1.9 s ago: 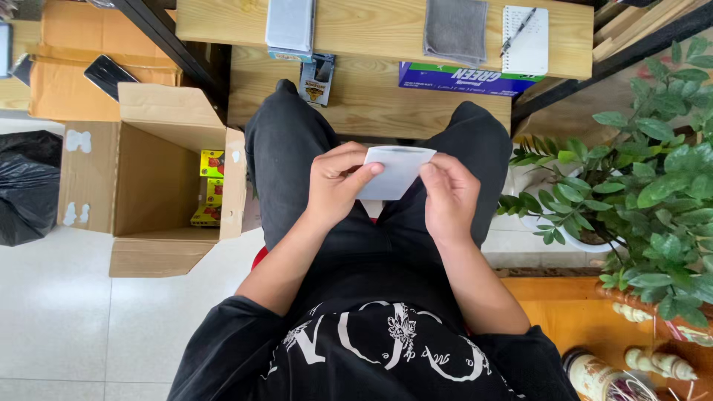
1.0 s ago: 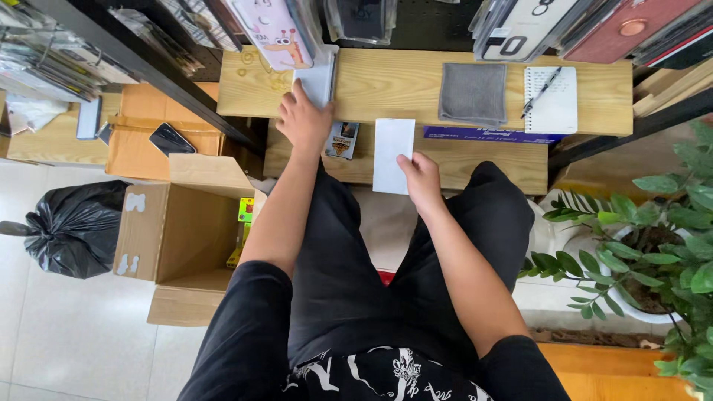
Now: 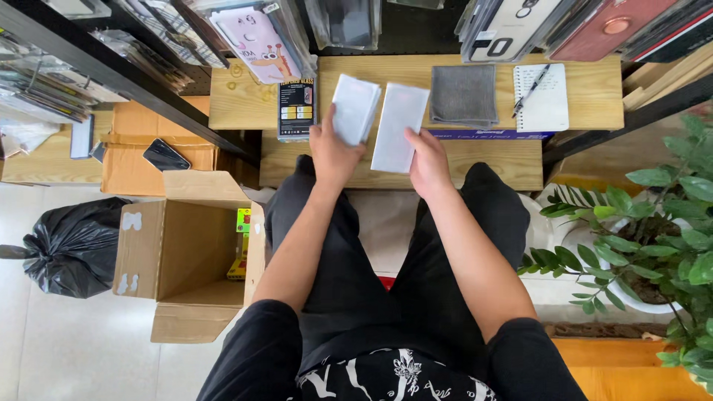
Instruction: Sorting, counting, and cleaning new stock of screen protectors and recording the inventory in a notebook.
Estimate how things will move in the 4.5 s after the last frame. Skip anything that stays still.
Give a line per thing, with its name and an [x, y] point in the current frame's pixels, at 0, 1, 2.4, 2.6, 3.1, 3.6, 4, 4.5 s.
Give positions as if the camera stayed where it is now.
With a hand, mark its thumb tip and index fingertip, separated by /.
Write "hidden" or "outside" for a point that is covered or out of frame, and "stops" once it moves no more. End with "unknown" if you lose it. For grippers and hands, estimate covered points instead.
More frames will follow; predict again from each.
stack of white-sleeved screen protectors: [354, 108] [401, 85] [392, 94] [393, 91] [386, 88] [387, 87] [397, 86] [395, 84]
left hand: [359, 146]/[330, 107] [400, 98]/[380, 70] [385, 101]/[386, 82] [380, 98]/[381, 80] [390, 96]/[383, 76] [391, 95]/[383, 76] [376, 102]/[375, 83] [379, 98]/[374, 80]
right hand: [404, 126]/[401, 125] [388, 100]/[409, 84] [403, 96]/[412, 97] [415, 89]/[420, 93] [399, 88]/[405, 89] [401, 88]/[405, 87] [423, 81]/[425, 82] [419, 83]/[424, 79]

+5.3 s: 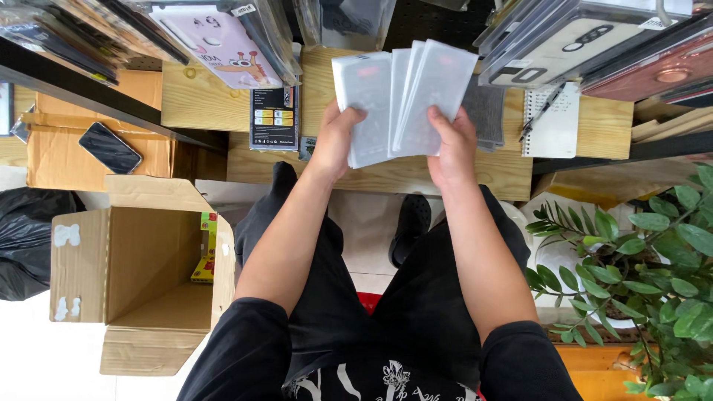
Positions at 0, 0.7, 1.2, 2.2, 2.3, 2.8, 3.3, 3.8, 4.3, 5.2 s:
left hand: [366, 115]/[369, 94] [368, 109]/[370, 93] [360, 103]/[365, 92] [371, 101]/[370, 88] [370, 103]/[363, 92] [397, 112]/[375, 85] [405, 119]/[367, 71] [395, 120]/[365, 77] [401, 124]/[368, 78] [383, 96]/[380, 80]
right hand: [430, 105]/[436, 97] [423, 108]/[426, 100] [430, 106]/[435, 98] [396, 119]/[405, 106] [398, 119]/[408, 103] [388, 116]/[401, 98] [382, 116]/[414, 85] [379, 122]/[415, 83] stops

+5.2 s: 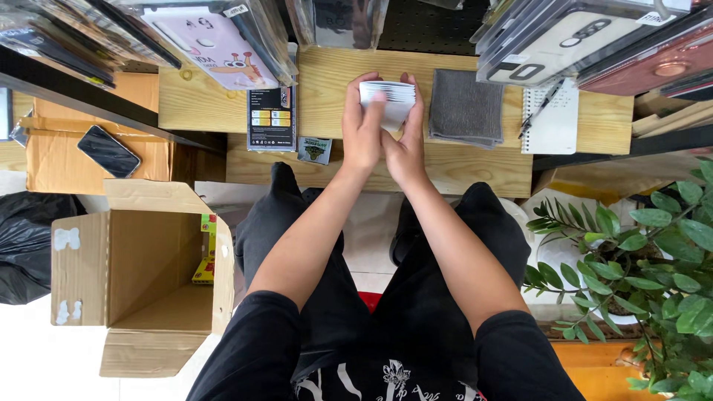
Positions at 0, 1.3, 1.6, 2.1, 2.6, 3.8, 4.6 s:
stack of white-sleeved screen protectors: [388, 101] [393, 103] [391, 104] [389, 104] [389, 103] [400, 111] [398, 117]
tempered glass retail box: [271, 115] [271, 115] [271, 115] [271, 115] [271, 115] [262, 116] [350, 119]
left hand: [381, 95]/[378, 79] [379, 109]/[380, 88] [380, 109]/[380, 90] [381, 109]/[378, 88] [388, 113]/[376, 89] [300, 106]/[265, 82] [351, 158]/[338, 72]
right hand: [376, 123]/[412, 79] [383, 116]/[398, 97] [384, 116]/[397, 100] [381, 117]/[394, 103] [387, 116]/[398, 102] [401, 109]/[414, 101] [399, 119]/[410, 91]

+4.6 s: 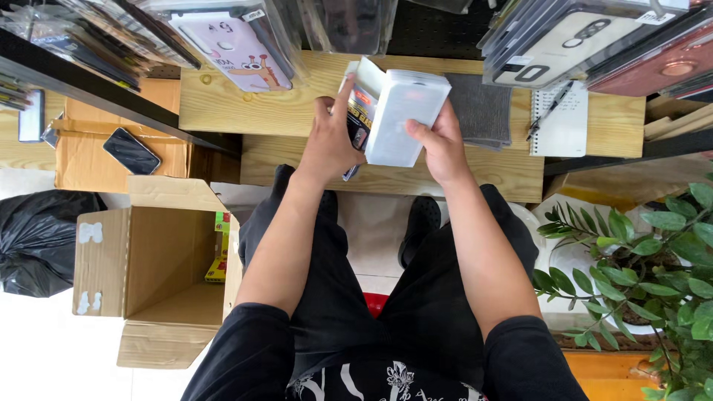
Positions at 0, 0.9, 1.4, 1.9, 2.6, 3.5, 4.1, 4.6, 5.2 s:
stack of white-sleeved screen protectors: [405, 118] [452, 97] [470, 83] [455, 84] [426, 102] [405, 98] hidden hidden hidden
tempered glass retail box: [359, 119] [378, 126] [406, 135] [407, 131] [408, 120] [397, 110] [384, 119] stops
left hand: [360, 158]/[348, 75] [378, 165]/[365, 82] [393, 175]/[396, 100] [397, 166]/[394, 94] [403, 154]/[386, 89] [412, 132]/[376, 88] [364, 99]/[360, 100] [365, 98]/[367, 85] [369, 102]/[375, 94]
right hand: [406, 120]/[418, 93] [460, 100]/[474, 76] [476, 88]/[501, 73] [441, 101]/[469, 81] [434, 109]/[446, 94] [420, 116]/[427, 105] [405, 119]/[410, 108] [413, 118]/[408, 112] [411, 117]/[410, 111]

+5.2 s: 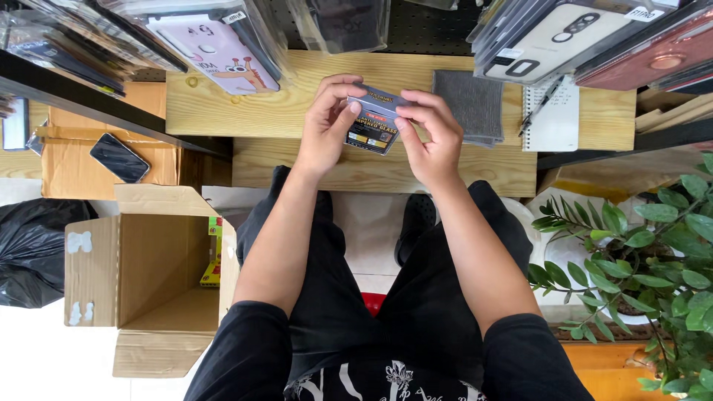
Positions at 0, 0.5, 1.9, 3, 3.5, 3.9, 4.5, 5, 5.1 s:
tempered glass retail box: [373, 119] [372, 121] [363, 152] [360, 240] [356, 266] [341, 247] [373, 299] [347, 286] [341, 275]
gray cleaning cloth: [470, 105] [470, 105] [470, 105] [453, 250] [331, 346] [341, 380] outside [351, 386] [348, 388]
left hand: [358, 102]/[363, 93] [356, 107]/[362, 101] [327, 128]/[377, 85] [316, 209]/[368, 172] [313, 227]/[369, 214] [297, 222]/[340, 203] [349, 250]/[377, 246] [287, 255]/[351, 238] [280, 237]/[339, 220]
right hand: [400, 116]/[399, 110] [396, 119]/[394, 113] [428, 103]/[417, 103] [475, 227]/[488, 210] [334, 326]/[318, 282] [373, 370]/[352, 331] [343, 355]/[331, 293] [352, 351]/[327, 345] [361, 357]/[339, 346]

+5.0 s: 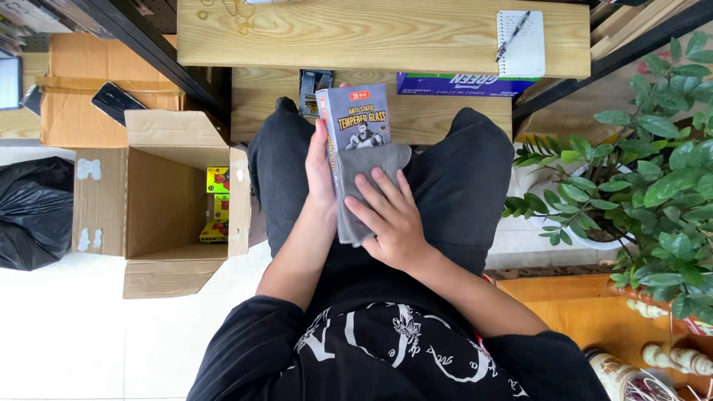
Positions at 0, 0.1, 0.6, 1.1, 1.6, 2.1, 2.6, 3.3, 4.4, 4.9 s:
tempered glass retail box: [359, 143] [352, 142] [368, 158] [390, 182] [373, 147] [371, 155] [372, 141] [372, 160] [328, 123] [336, 124]
gray cleaning cloth: [371, 189] [369, 195] [428, 184] [431, 134] [427, 162] [451, 146] [372, 188] [384, 153] [442, 136] [450, 32]
left hand: [308, 110]/[362, 98] [301, 100]/[349, 93] [339, 149]/[362, 94] [367, 177]/[394, 121] [329, 124]/[333, 105] [339, 124]/[380, 124] [331, 125]/[378, 125] [343, 131]/[380, 134] [285, 104]/[328, 83] [310, 111]/[335, 101]
right hand: [362, 218]/[343, 199] [371, 220]/[352, 205] [429, 206]/[432, 183] [422, 170]/[434, 122] [434, 160]/[419, 166] [471, 155]/[465, 135] [361, 221]/[341, 192] [362, 193]/[349, 160] [472, 123]/[449, 121] [471, 46]/[459, 46]

